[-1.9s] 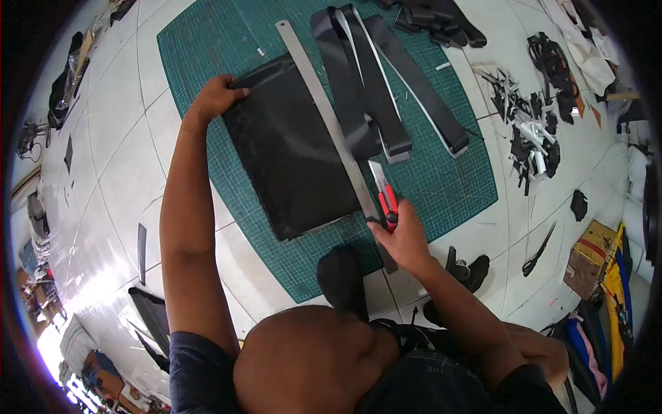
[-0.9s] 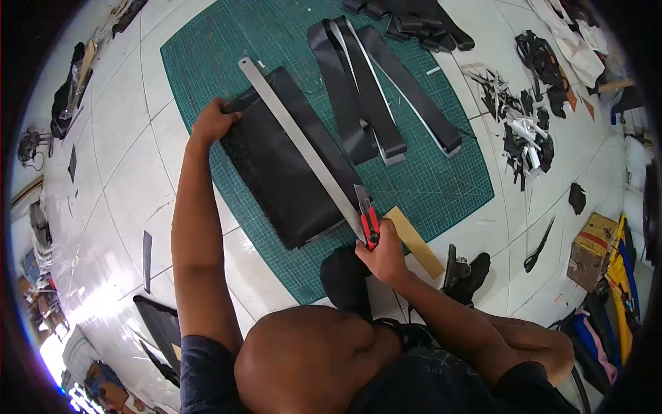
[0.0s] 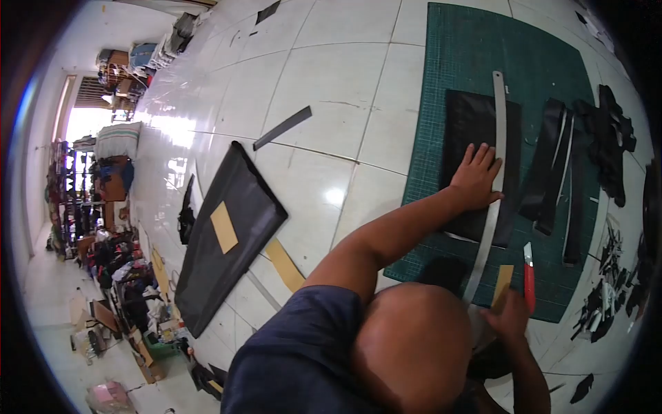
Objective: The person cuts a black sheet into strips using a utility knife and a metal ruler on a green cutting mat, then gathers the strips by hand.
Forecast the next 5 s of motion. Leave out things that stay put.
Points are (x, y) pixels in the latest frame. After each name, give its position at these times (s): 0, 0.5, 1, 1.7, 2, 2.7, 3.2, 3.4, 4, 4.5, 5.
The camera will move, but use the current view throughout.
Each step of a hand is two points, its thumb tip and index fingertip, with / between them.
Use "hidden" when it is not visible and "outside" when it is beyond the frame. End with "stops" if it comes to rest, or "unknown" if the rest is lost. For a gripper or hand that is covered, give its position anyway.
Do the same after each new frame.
tan cardboard template strip: (501, 294) (512, 295) (517, 284) (526, 150) (520, 148) (518, 149) (534, 215) (497, 285) (492, 274) (488, 278) (504, 287)
left hand: (500, 196)/(497, 159) (485, 223)/(491, 187) (487, 223)/(490, 188) (501, 123)/(499, 103) stops
right hand: (487, 311)/(506, 293) (490, 308)/(512, 294) (502, 287)/(513, 286) (520, 123)/(525, 122) (515, 120)/(520, 120) (514, 122)/(518, 121) (535, 198)/(539, 190) (501, 266)/(505, 261) (499, 259)/(502, 255) (497, 261)/(502, 257) (473, 266)/(488, 261)

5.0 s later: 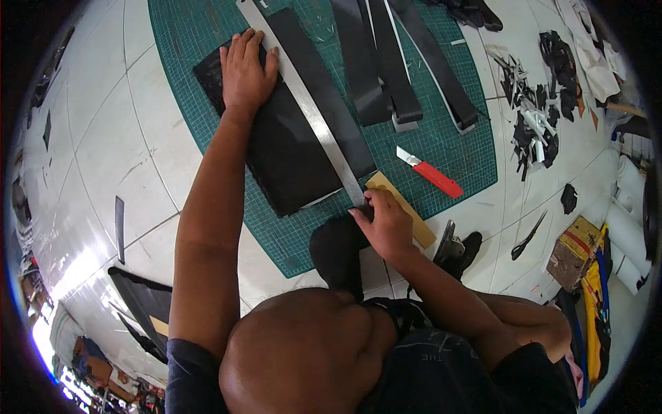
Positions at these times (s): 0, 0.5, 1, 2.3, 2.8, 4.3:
red utility knife: (430, 173) (430, 173) (430, 173) (430, 173) (423, 174) (361, 195)
tan cardboard template strip: (404, 209) (404, 209) (392, 202) (387, 218) (414, 230) (414, 230)
right hand: (355, 215)/(367, 198) (355, 211)/(366, 199) (374, 201)/(392, 189) (377, 192)/(385, 189) (424, 186)/(437, 167) (353, 207)/(370, 190)

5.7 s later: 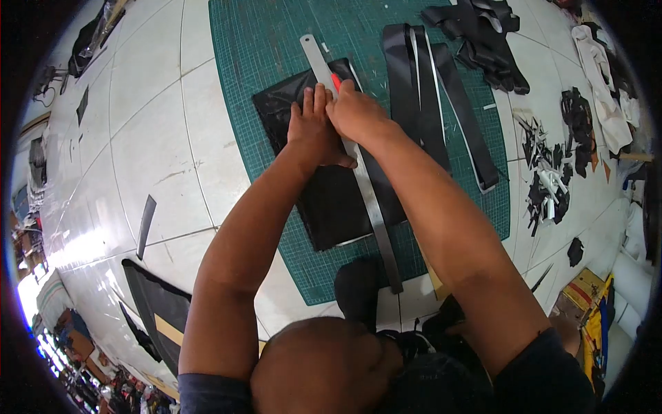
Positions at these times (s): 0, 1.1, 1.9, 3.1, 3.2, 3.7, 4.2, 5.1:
red utility knife: (337, 84) (405, 206) (336, 85) (338, 90) (338, 87) (340, 95) (370, 171) (398, 253)
right hand: (333, 99)/(349, 96) (400, 225)/(413, 219) (330, 99)/(346, 99) (333, 107)/(349, 105) (333, 103)/(349, 101) (337, 117)/(352, 111) (368, 196)/(381, 185) (397, 271)/(408, 266)

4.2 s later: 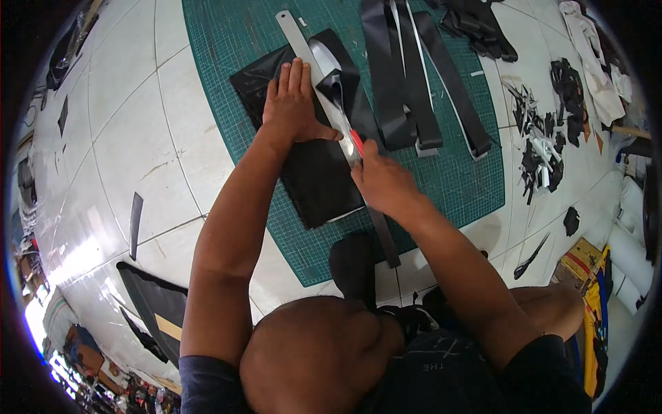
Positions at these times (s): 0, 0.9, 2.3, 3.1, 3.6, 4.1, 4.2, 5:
red utility knife: (357, 142) (392, 225) (446, 204) (444, 205) (448, 204) (351, 175) (322, 160) (327, 72)
black strip with silver backing: (359, 109) (359, 109) (362, 111) (368, 122) (364, 119) (365, 115) (361, 111) (362, 83)
left hand: (335, 138)/(303, 64) (322, 125)/(304, 61) (292, 65)/(263, 47) (351, 36)/(309, 34) (331, 44)/(313, 34) (345, 27)/(321, 37) (355, 19)/(330, 33) (310, 90)/(297, 50)
right hand: (357, 167)/(369, 156) (393, 245)/(404, 239) (438, 220)/(441, 211) (437, 219)/(439, 211) (440, 216)/(441, 213) (355, 198)/(367, 190) (321, 179)/(336, 171) (323, 89)/(339, 86)

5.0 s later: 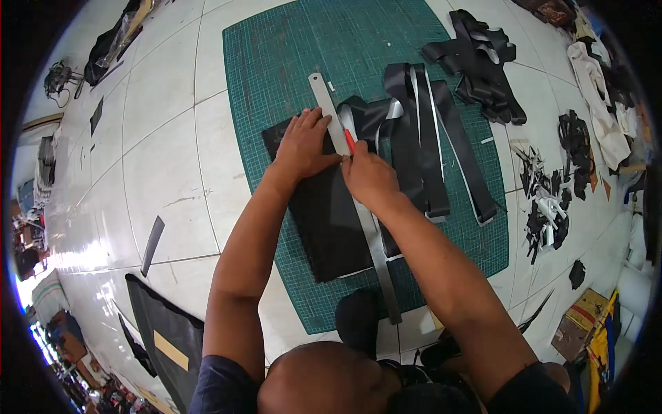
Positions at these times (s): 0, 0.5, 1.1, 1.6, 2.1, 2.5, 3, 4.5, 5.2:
red utility knife: (350, 141) (367, 188) (439, 234) (418, 240) (346, 143) (351, 139) (354, 148) (416, 244) (452, 234)
black strip with silver backing: (376, 150) (376, 150) (387, 190) (384, 182) (376, 150) (377, 149) (378, 149) (388, 158) (395, 171)
left hand: (333, 155)/(325, 115) (334, 157)/(327, 114) (380, 137)/(344, 91) (360, 107)/(343, 91) (365, 107)/(348, 100) (360, 107)/(349, 96) (362, 104)/(359, 95) (384, 74)/(378, 67) (390, 133)/(344, 96)
right hand: (345, 156)/(359, 154) (364, 214)/(377, 202) (430, 254)/(439, 249) (413, 260)/(424, 251) (340, 159)/(357, 157) (346, 156)/(362, 155) (353, 173)/(367, 165) (410, 263)/(420, 254) (439, 247)/(444, 244)

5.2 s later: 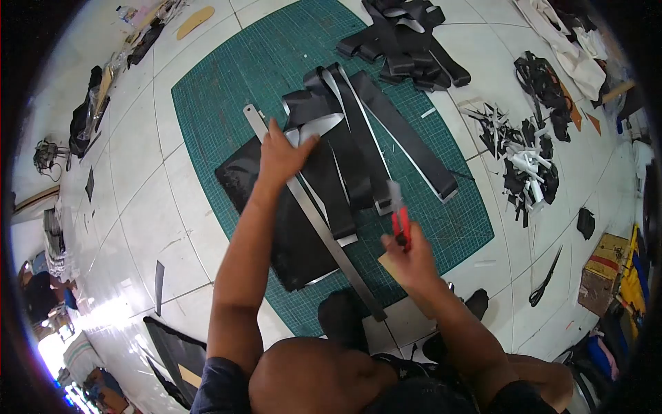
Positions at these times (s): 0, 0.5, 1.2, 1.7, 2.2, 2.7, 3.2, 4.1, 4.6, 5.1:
red utility knife: (400, 219) (436, 153) (440, 164) (443, 168) (448, 158) (342, 203) (290, 245) (310, 227) (352, 263) (349, 272)
black strip with silver backing: (325, 174) (333, 174) (339, 171) (354, 170) (341, 165) stops
left hand: (314, 141)/(268, 121) (336, 147)/(299, 142) (325, 151)/(285, 140) (357, 136)/(336, 131) (267, 183)/(257, 172) (273, 322)/(264, 313) (287, 329)/(278, 321) (239, 277)/(230, 262) (268, 190)/(247, 155) (259, 174)/(246, 155)
right hand: (386, 236)/(397, 231) (427, 167)/(442, 165) (423, 175)/(434, 177) (426, 177)/(435, 177) (431, 166)/(438, 171) (329, 216)/(335, 206) (285, 262)/(287, 249) (305, 249)/(315, 224) (345, 282)/(361, 263) (342, 289)/(356, 274)

